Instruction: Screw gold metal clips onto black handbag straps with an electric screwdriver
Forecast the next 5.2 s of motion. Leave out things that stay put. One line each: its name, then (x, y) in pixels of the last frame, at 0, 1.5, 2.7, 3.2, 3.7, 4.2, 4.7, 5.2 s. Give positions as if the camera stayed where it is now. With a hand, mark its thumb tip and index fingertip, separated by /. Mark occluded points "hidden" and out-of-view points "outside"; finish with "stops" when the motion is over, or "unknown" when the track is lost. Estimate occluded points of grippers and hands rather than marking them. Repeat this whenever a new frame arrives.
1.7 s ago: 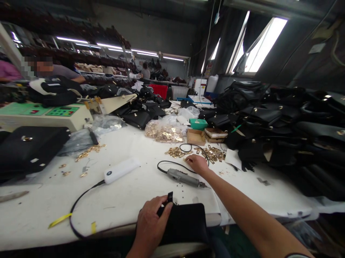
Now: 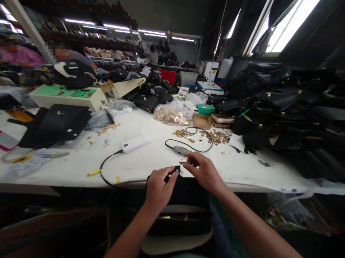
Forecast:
gold metal clip: (182, 163) (185, 165) (184, 167) (186, 166) (187, 166) (183, 170) (179, 169) (179, 170)
left hand: (175, 172)/(176, 169) (178, 170)/(179, 168) (179, 173)/(180, 170) (179, 175)/(182, 172) (178, 174)/(177, 160) (178, 172)/(179, 169) stops
right hand: (185, 164)/(183, 158) (187, 162)/(185, 162) (187, 163)/(184, 163) (189, 164)/(186, 163) (191, 163)/(188, 162) (185, 165)/(183, 164) (183, 169)/(179, 167) (182, 168)/(178, 167)

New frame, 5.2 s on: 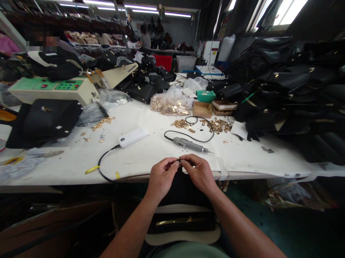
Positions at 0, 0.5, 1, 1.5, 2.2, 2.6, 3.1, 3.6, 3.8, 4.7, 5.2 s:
black handbag with strap tab: (182, 206) (184, 204) (184, 201) (187, 203) (187, 196) (187, 197) (185, 196) (184, 196) (185, 196) (192, 187) (191, 188)
gold metal clip: (179, 163) (181, 161) (184, 168) (184, 169) (182, 165) stops
left hand: (179, 163)/(179, 161) (180, 161)/(181, 162) (180, 181)/(180, 179) (183, 179)/(179, 186) (181, 174)/(183, 171) (181, 174)/(184, 170) (181, 174)/(184, 171) (181, 175)/(184, 171) (181, 175)/(183, 172) (180, 173)/(183, 168) unknown
right hand: (182, 161)/(179, 160) (184, 160)/(181, 156) (187, 165)/(183, 162) (187, 166)/(184, 163) (186, 161)/(184, 160) (185, 162)/(182, 162) (183, 166)/(182, 163) (186, 166)/(182, 163) (185, 166)/(182, 163) (184, 162)/(180, 161) (212, 136)/(210, 136)

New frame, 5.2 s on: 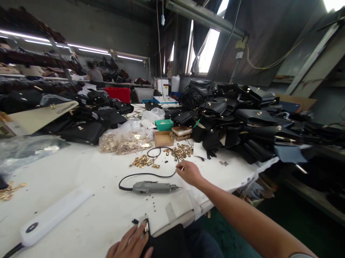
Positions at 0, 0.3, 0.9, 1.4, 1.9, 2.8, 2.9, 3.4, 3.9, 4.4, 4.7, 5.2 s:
black handbag with strap tab: outside outside outside outside outside outside outside outside outside outside (168, 254) (167, 253)
grey electric screwdriver: (154, 188) (154, 188) (154, 188) (154, 188) (154, 188) (154, 188) (154, 188) (154, 188) (154, 188) (153, 188) (155, 181) (202, 147)
gold metal backing plate: hidden hidden (184, 157) (150, 225) (146, 228) (147, 230) (147, 230) (148, 229) (147, 228) (146, 225) stops
right hand: (178, 171)/(176, 171) (184, 160)/(184, 161) (184, 161)/(184, 162) (150, 216)/(147, 218) (147, 221)/(143, 225) (147, 222)/(145, 224) (148, 220)/(147, 223) (150, 221)/(148, 225) (151, 220)/(151, 224) (154, 197)/(153, 189) (155, 187)/(156, 182) (193, 145)/(196, 148)

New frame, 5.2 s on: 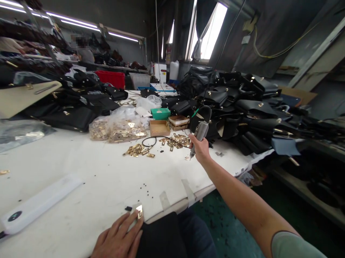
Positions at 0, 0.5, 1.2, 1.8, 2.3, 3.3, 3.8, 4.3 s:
black handbag with strap tab: (159, 238) (160, 239) outside outside outside outside stops
grey electric screwdriver: (198, 138) (195, 140) (154, 185) (151, 186) (150, 187) (151, 184) (147, 175) (134, 180)
gold metal clip: (140, 213) (140, 212) (138, 220) (138, 218) stops
gold metal backing plate: (140, 212) (140, 211) (138, 219) stops
left hand: (137, 234)/(144, 218) (139, 234)/(144, 217) (144, 237)/(145, 225) stops
right hand: (189, 135)/(193, 138) (186, 137)/(189, 142) (143, 181)/(149, 187) (138, 183)/(145, 190) (138, 185)/(144, 192) (139, 183)/(145, 190) (132, 179)/(137, 185) (117, 193)/(126, 198)

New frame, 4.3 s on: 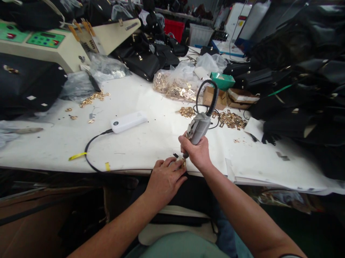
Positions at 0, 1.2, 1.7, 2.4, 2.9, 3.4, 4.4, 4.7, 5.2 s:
black handbag with strap tab: (182, 201) hidden hidden (194, 190) (184, 202) stops
grey electric screwdriver: (195, 133) (263, 127) (290, 123) (273, 125) (210, 139) (204, 139) (203, 139) (205, 140) (205, 141)
right hand: (180, 137)/(184, 145) (249, 122)/(246, 131) (280, 115)/(277, 123) (262, 117)/(257, 126) (199, 134)/(199, 143) (192, 135)/(193, 144) (190, 137)/(191, 147) stops

